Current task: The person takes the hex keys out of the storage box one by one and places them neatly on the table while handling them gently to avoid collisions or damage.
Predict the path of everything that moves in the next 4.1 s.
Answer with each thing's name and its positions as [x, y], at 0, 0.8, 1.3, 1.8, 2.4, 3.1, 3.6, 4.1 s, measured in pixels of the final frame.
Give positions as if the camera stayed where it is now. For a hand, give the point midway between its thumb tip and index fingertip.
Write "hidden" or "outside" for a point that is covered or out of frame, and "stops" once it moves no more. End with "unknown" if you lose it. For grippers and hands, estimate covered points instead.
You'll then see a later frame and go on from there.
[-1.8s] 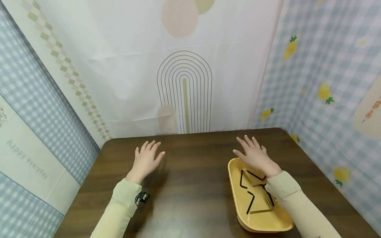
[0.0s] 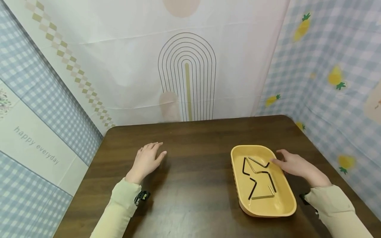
yellow plastic storage box: [263, 181] [261, 179] [256, 169] [254, 165] stops
black hex key: [243, 167] [243, 165] [239, 158] [237, 155] [236, 154] [237, 155] [237, 155] hidden
black hex key: [253, 188] [252, 185] [248, 177] [246, 172] stops
left hand: [166, 147] [173, 150] [171, 146] [182, 136] [205, 128] [234, 145] [243, 153] [244, 156]
right hand: [275, 155] [270, 160] [265, 151] [263, 147] [262, 147] [264, 145] stops

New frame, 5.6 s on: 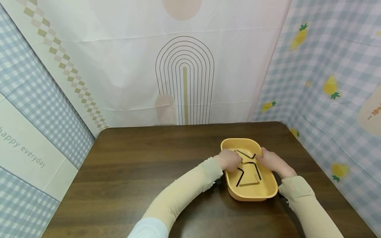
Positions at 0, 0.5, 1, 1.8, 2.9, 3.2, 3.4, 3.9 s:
black hex key: hidden hidden hidden hidden hidden [247, 148] [243, 151] [239, 144]
left hand: [237, 165] [239, 165] [242, 166] [245, 161] [250, 155] [248, 151] [247, 148] [245, 141]

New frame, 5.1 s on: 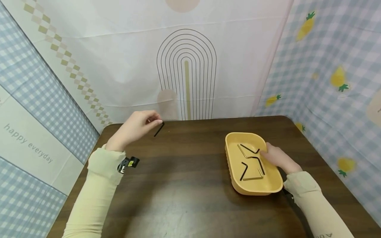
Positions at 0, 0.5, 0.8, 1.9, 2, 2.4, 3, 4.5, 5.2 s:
black hex key: hidden [154, 131] [151, 135] [153, 158] [153, 159] [150, 163] [144, 165] stops

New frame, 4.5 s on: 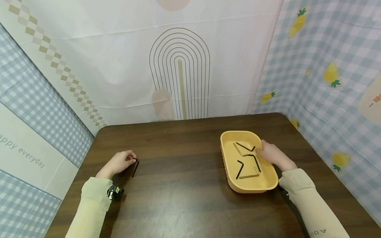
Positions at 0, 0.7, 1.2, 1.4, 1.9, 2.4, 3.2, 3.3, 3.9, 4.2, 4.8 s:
left hand: [137, 159] [138, 159] [138, 159] [137, 160] [137, 160] [142, 152] [187, 134] [193, 134] [227, 143] [239, 151] [245, 163]

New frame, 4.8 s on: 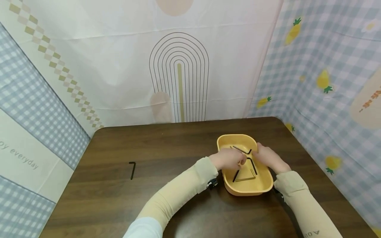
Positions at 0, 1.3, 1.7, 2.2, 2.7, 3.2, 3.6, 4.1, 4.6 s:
black hex key: [236, 174] [237, 175] [236, 175] [236, 176] [231, 177] [235, 173] [239, 165] [247, 151] [244, 147]
left hand: [242, 166] [240, 168] [240, 169] [240, 168] [240, 167] [240, 165] [243, 160] [250, 145] [246, 140]

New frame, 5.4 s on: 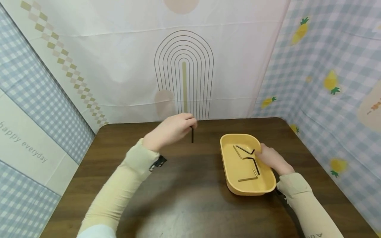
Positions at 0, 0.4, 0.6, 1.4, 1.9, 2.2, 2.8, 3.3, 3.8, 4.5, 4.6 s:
black hex key: [193, 134] [153, 134] [143, 135] [147, 145] [150, 157] [151, 161] stops
left hand: [194, 128] [154, 128] [143, 129] [146, 139] [151, 152] [151, 156] stops

